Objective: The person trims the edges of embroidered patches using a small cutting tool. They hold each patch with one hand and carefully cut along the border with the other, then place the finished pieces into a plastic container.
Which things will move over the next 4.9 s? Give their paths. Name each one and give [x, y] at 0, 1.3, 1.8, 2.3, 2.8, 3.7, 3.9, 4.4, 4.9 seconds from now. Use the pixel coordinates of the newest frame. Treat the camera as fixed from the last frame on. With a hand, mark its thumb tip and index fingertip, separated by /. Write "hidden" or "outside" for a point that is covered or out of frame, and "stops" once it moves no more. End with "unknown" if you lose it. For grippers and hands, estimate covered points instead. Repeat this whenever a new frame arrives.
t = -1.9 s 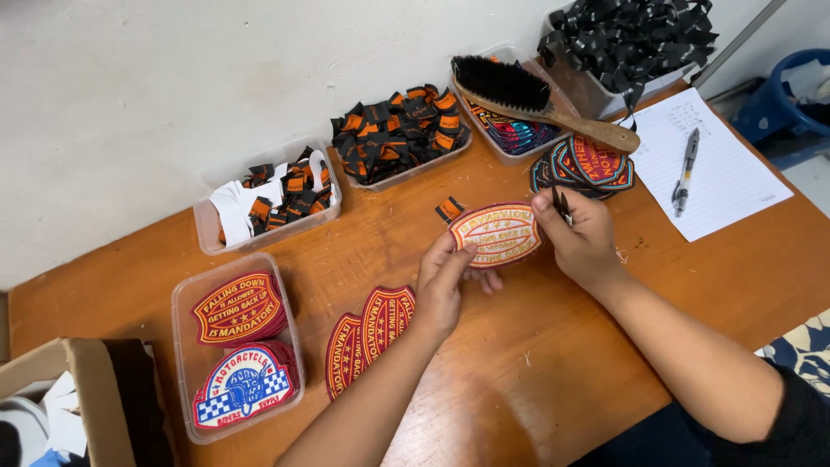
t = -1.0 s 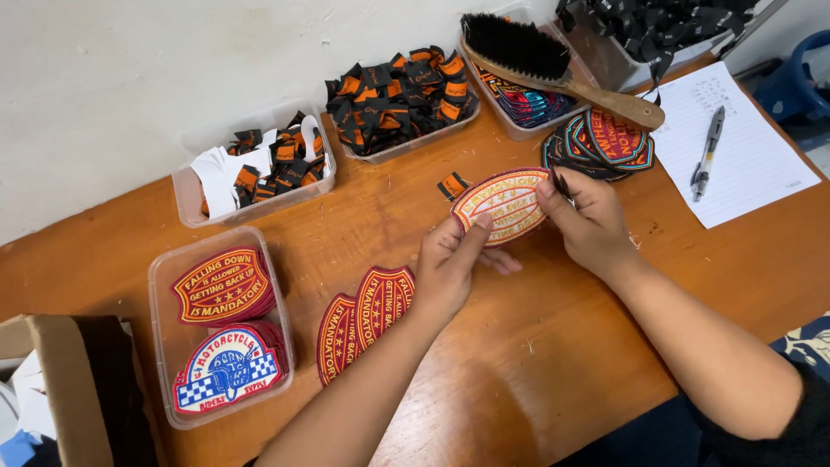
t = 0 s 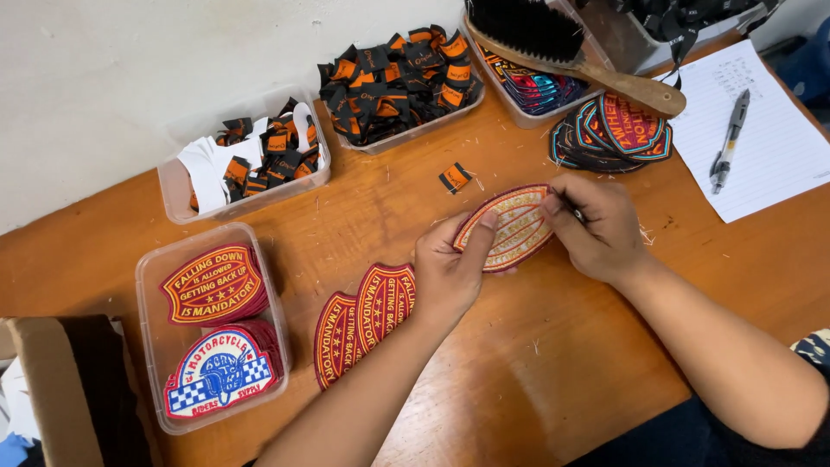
red embroidered patch with yellow lettering and pale back: [506, 227] [498, 203] stops
small black thread snips: [568, 205] [528, 211] [527, 210] [524, 211] [517, 212] [527, 212] stops
left hand: [494, 215]/[508, 233] [470, 209]/[500, 206] [473, 207]/[501, 207] [475, 207]/[502, 205] [475, 207]/[504, 195] [463, 201]/[494, 196] [464, 205]/[495, 200] stops
right hand: [545, 195]/[548, 217] [517, 215]/[522, 195] [515, 215]/[520, 194] [513, 215]/[521, 194] [509, 215]/[512, 194] [513, 211]/[519, 196] stops

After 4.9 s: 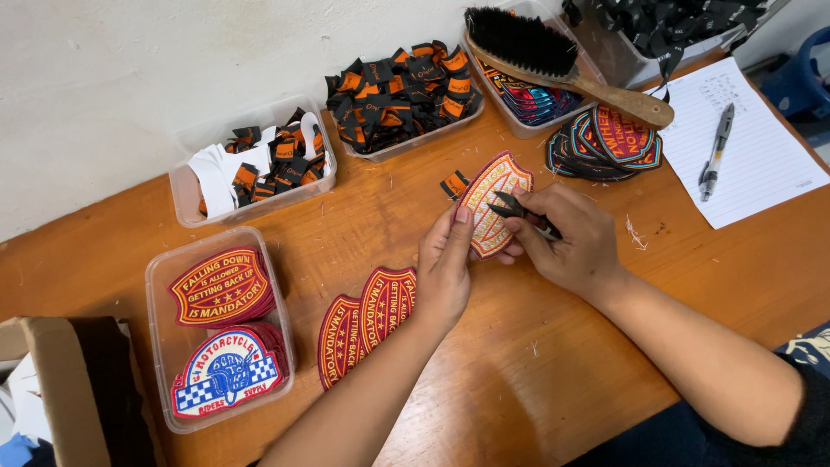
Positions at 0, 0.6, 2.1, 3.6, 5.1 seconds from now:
small black thread snips: [524, 214] [524, 213] [520, 221] [512, 223] [571, 185]
right hand: [508, 213]/[514, 200] [509, 212]/[513, 204] [510, 219]/[511, 204] [508, 220]/[505, 215] [528, 207]/[534, 196]

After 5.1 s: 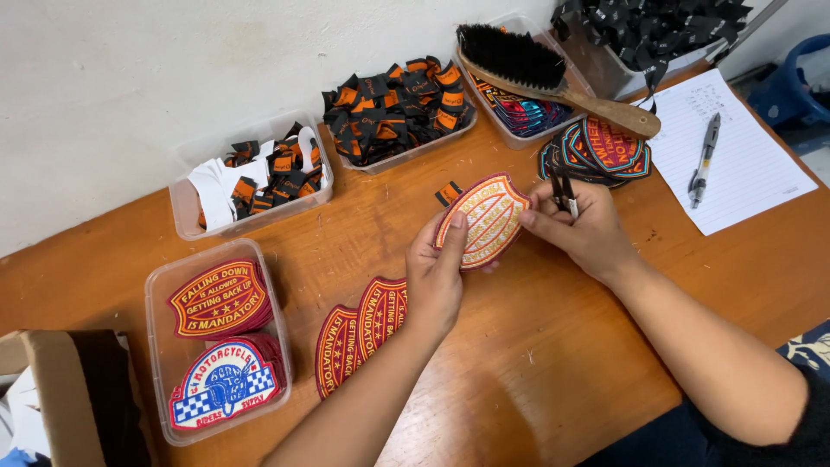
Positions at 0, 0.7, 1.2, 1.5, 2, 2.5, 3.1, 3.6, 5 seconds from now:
red embroidered patch with yellow lettering and pale back: [484, 221] [485, 222] [492, 257] [486, 254] [481, 251] [479, 250] [479, 251] [481, 250] [492, 260]
small black thread snips: [564, 195] [567, 191] [536, 224] [537, 214] [513, 215] [512, 215] [512, 216] [523, 218] [542, 210]
left hand: [459, 212]/[476, 214] [472, 219]/[478, 210] [498, 238]/[501, 225] [490, 233]/[493, 223] [485, 228]/[486, 214] [483, 228]/[485, 219] [484, 226]/[486, 228] [487, 224]/[490, 231] [486, 230]/[493, 245]
right hand: [522, 216]/[528, 206] [527, 208]/[529, 203] [512, 223]/[511, 212] [519, 225]/[517, 204] [511, 217]/[510, 214] [509, 216]/[511, 214] [506, 217]/[502, 218] [511, 216]/[509, 214] [519, 199]/[513, 216]

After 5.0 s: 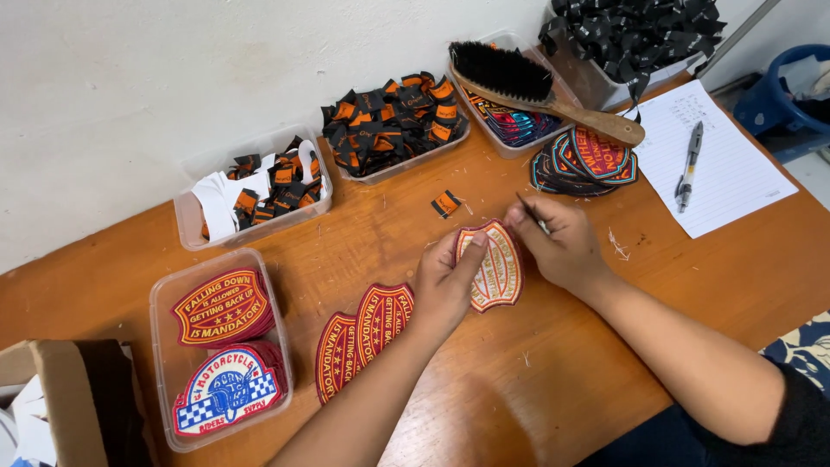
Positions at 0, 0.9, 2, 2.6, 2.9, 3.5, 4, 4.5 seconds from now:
red embroidered patch with yellow lettering and pale back: [488, 265] [471, 248] [512, 197] [510, 198] [508, 201] [496, 227] [490, 224] [496, 284]
small black thread snips: [534, 215] [524, 240] [577, 195] [573, 196] [570, 197] [562, 208] [561, 207] [544, 242]
left hand: [481, 236]/[488, 250] [452, 224]/[465, 247] [514, 267]/[500, 241] [506, 255]/[508, 252] [464, 233]/[478, 241] [480, 231]/[491, 236] [464, 229]/[485, 235] [493, 252]/[506, 264]
right hand: [512, 206]/[507, 222] [492, 242]/[502, 247] [551, 185]/[545, 199] [545, 186]/[540, 203] [544, 188]/[541, 206] [538, 202]/[530, 219] [529, 205]/[531, 217] [503, 257]/[495, 213]

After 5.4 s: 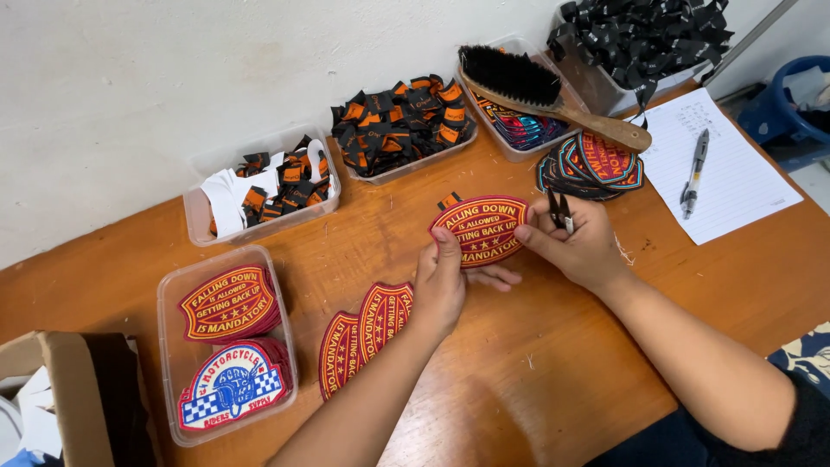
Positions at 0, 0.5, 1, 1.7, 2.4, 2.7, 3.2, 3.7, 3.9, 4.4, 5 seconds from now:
red embroidered patch with yellow lettering and pale back: [481, 231] [488, 228] [492, 227] [508, 245] [500, 226] [532, 169] [204, 320] [227, 307] [215, 317] [221, 308] [221, 308]
small black thread snips: [560, 211] [584, 200] [588, 192] [596, 208] [600, 205] [651, 178] [273, 226] [263, 274] [259, 299] [281, 325] [579, 196]
left hand: [436, 221]/[501, 236] [451, 224]/[508, 236] [456, 226]/[509, 236] [519, 256]/[521, 256] [500, 236]/[495, 229] [504, 245]/[501, 259] [534, 246]/[526, 229] [535, 254]/[534, 263] [533, 263]/[529, 269] [543, 275]/[541, 274] [530, 281]/[533, 283]
right hand: [515, 230]/[531, 225] [563, 188]/[547, 201] [565, 184]/[546, 198] [533, 222]/[583, 225] [537, 213]/[589, 235] [578, 166]/[627, 199] [256, 261]/[283, 260] [277, 274]/[271, 272] [253, 286]/[245, 295] [247, 306]/[278, 310] [568, 199]/[603, 201]

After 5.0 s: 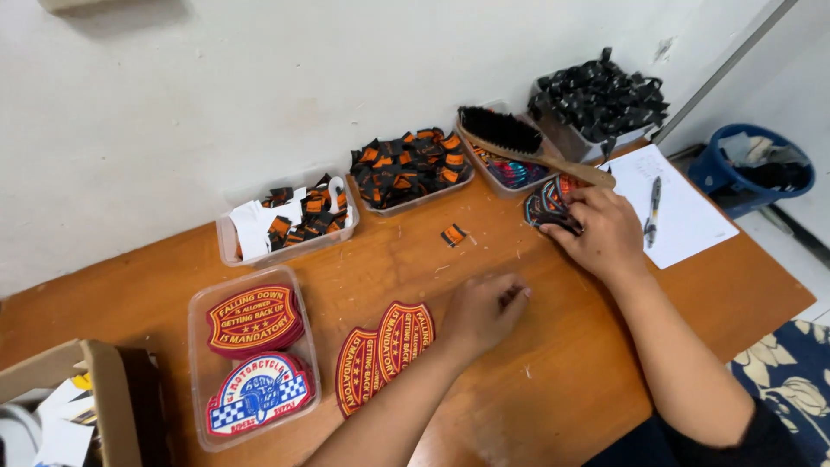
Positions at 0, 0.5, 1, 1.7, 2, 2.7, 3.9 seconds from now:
small black thread snips: [559, 223] [388, 354] [511, 273] [556, 223] [542, 225] [516, 264] [548, 244]
red embroidered patch with yellow lettering: [406, 340] [404, 353] [522, 286] [489, 240] [470, 280] [477, 298] [463, 278]
red embroidered patch with yellow lettering: [359, 371] [359, 369] [478, 271] [531, 248] [531, 248] [531, 248] hidden
left hand: [523, 292]/[525, 295] [591, 432]/[587, 430] [595, 449]/[587, 418] [481, 256]/[470, 236] [446, 284]/[446, 257] [454, 296]/[458, 282] [434, 283]/[436, 268]
right hand: [550, 226]/[579, 226] [381, 377]/[363, 349] [495, 295]/[502, 273] [505, 249]/[551, 233] [491, 229]/[525, 239] [464, 294]/[513, 286] [493, 244]/[540, 265]

